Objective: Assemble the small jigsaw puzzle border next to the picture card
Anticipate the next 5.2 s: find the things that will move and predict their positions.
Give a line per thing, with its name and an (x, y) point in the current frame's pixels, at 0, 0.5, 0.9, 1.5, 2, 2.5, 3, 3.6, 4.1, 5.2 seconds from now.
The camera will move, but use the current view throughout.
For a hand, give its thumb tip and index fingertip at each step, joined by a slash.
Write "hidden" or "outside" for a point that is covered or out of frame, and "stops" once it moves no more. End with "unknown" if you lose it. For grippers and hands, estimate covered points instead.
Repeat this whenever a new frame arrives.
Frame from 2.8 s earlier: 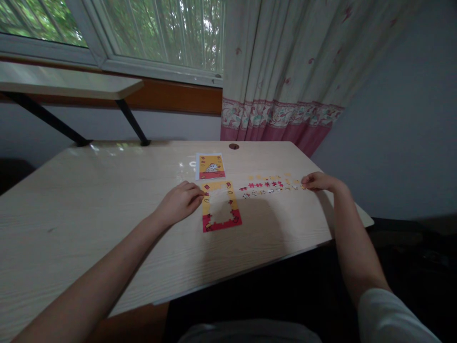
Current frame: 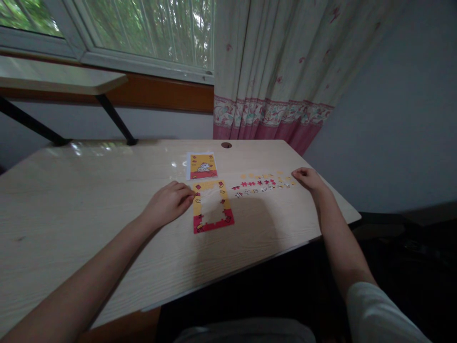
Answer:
small yellow jigsaw piece: (289, 179) (289, 179) (287, 175) (218, 180) (204, 191) stops
left hand: (194, 197)/(195, 197) (194, 197)/(195, 198) (194, 197)/(195, 198) (200, 195)/(203, 196) (201, 195)/(202, 196) (197, 192)/(199, 196) (185, 193)/(195, 191) (189, 195)/(201, 194) (193, 199)/(201, 196) (186, 196)/(194, 194)
right hand: (291, 174)/(292, 175) (285, 177)/(287, 177) (285, 177)/(287, 176) (212, 185)/(217, 182) (203, 191)/(210, 188) (203, 192)/(202, 186) (206, 193)/(205, 190) (205, 194)/(205, 190) (208, 194)/(206, 194) (221, 190)/(218, 191)

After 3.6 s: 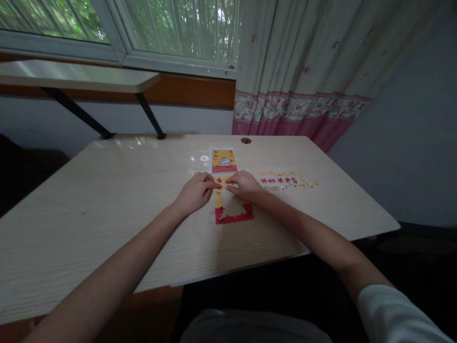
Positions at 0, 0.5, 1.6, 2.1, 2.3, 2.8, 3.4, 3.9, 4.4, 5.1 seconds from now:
small yellow jigsaw piece: (316, 182) (316, 182) (316, 182) (316, 182) (316, 182) (316, 182) (318, 183) (318, 182) (316, 182) (255, 178)
right hand: (225, 188)/(225, 183) (228, 187)/(226, 188) (241, 185)/(237, 186) (240, 186)/(236, 185) (240, 186)/(236, 185) (245, 183)/(241, 182) (320, 188)/(318, 184) (324, 188)/(319, 180) (316, 186)/(315, 184) (256, 179)/(251, 174)

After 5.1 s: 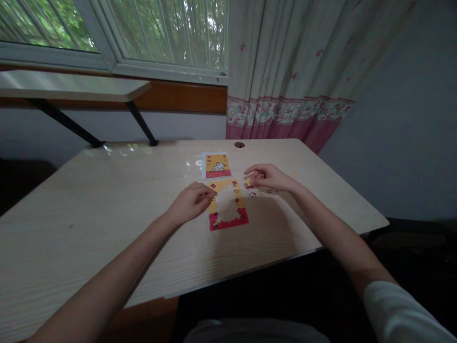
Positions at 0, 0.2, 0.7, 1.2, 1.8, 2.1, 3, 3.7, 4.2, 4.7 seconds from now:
small yellow jigsaw piece: (248, 182) (226, 186) (220, 192) (219, 194) (219, 195) (219, 195) (219, 196) (218, 193) stops
right hand: (249, 183)/(245, 178) (227, 189)/(222, 184) (221, 196)/(219, 189) (220, 195)/(219, 192) (220, 196)/(220, 193) (222, 197)/(222, 197) (222, 196)/(221, 196) (225, 193)/(222, 192) (290, 176)/(287, 171) (292, 171)/(292, 170)

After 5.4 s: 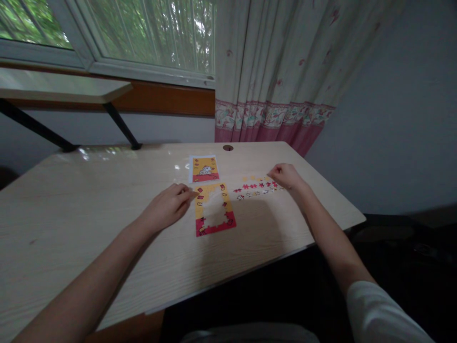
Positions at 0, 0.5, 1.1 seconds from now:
right hand: (270, 174)/(272, 176) (261, 179)/(257, 181) (253, 180)/(250, 180)

